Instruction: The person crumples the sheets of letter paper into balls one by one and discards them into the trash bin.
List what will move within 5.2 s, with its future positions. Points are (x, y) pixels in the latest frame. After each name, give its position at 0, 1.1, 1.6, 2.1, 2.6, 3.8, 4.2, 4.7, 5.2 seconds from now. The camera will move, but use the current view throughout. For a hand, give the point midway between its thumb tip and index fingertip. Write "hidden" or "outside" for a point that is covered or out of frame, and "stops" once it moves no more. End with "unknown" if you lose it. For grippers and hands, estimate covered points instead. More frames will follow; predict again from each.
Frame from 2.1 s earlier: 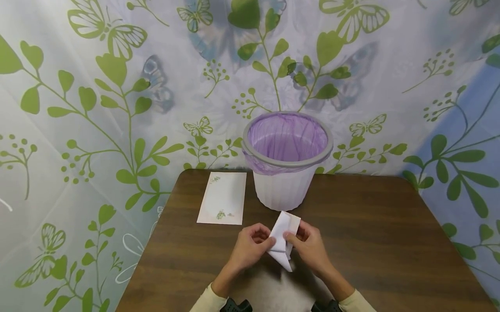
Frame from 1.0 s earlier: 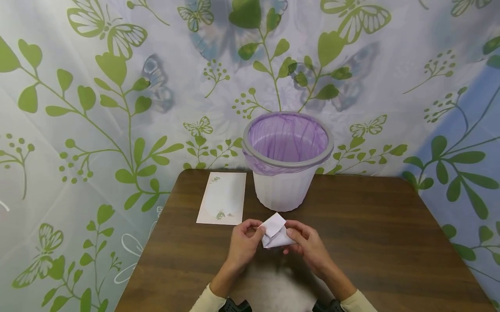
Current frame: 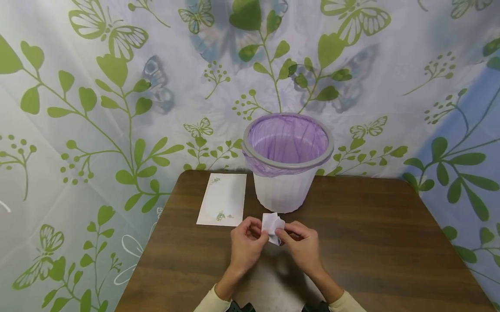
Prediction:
white floral letter paper: (273, 228) (265, 225) (268, 223) (271, 224) (274, 217) (275, 216) (280, 214) stops
left hand: (269, 231) (268, 224) (271, 221) (274, 221) (277, 220) stops
right hand: (280, 230) (273, 231) (273, 226) (276, 229) (280, 221) (280, 218) (288, 210) (284, 216) (282, 219)

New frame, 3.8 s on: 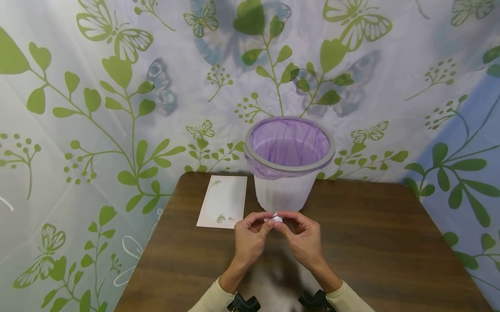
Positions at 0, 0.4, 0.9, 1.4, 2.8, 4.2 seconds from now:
right hand: (281, 221) (289, 212) (285, 218) stops

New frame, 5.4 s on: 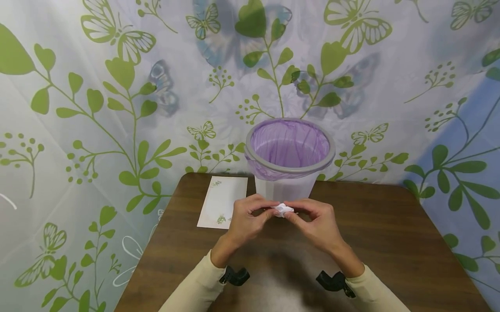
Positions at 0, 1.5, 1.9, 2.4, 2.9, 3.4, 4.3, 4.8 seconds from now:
white floral letter paper: (283, 210) (290, 155) (289, 146) (291, 143) hidden hidden hidden hidden
left hand: (282, 210) (289, 154) (289, 145) (292, 140) (282, 144) (238, 163) (214, 208) (213, 217)
right hand: (289, 211) (297, 156) (297, 146) (298, 142) (306, 145) (322, 171) (265, 216) (250, 214)

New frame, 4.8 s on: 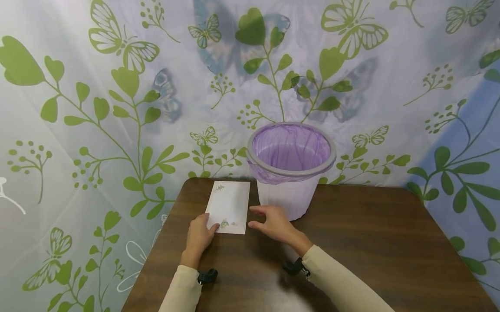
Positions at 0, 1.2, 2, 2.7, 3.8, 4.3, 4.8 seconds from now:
white floral letter paper: (228, 206) (225, 225) (223, 226) (221, 224) (240, 233) (259, 238) (277, 241)
left hand: (216, 221) (207, 239) (205, 238) (204, 236) (216, 242) (229, 243) (244, 239)
right hand: (252, 218) (244, 212) (243, 213) (248, 207) (269, 226) (294, 231) (322, 238)

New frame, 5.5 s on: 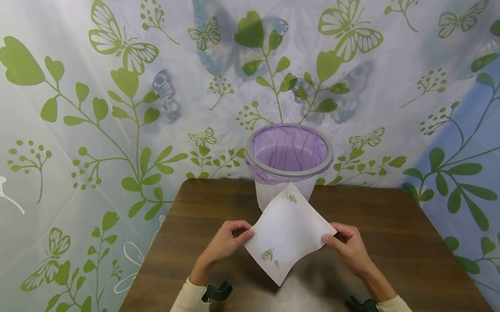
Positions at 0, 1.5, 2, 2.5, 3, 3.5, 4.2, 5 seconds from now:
white floral letter paper: (287, 233) (280, 233) (273, 228) (276, 230) (279, 247) (284, 258) (279, 250) (284, 252)
left hand: (258, 236) (276, 234) (267, 227) (265, 225) (267, 228) (275, 237) (274, 239) (281, 245)
right hand: (325, 237) (281, 249) (293, 234) (295, 229) (299, 229) (298, 237) (293, 228) (295, 237)

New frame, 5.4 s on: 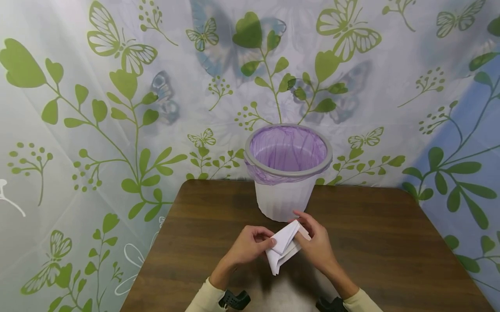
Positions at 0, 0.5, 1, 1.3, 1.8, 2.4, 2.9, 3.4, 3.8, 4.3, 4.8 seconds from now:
white floral letter paper: (285, 245) (283, 236) (282, 239) (282, 249) (285, 245) (279, 234) (277, 238) (278, 232) stops
left hand: (281, 243) (278, 238) (278, 233) (279, 234) (281, 236) (275, 229) (277, 232) (281, 230) (281, 233) (277, 230) (282, 228)
right hand: (296, 223) (290, 231) (288, 233) (288, 235) (291, 232) (292, 233) (286, 239) (289, 238) (289, 234) stops

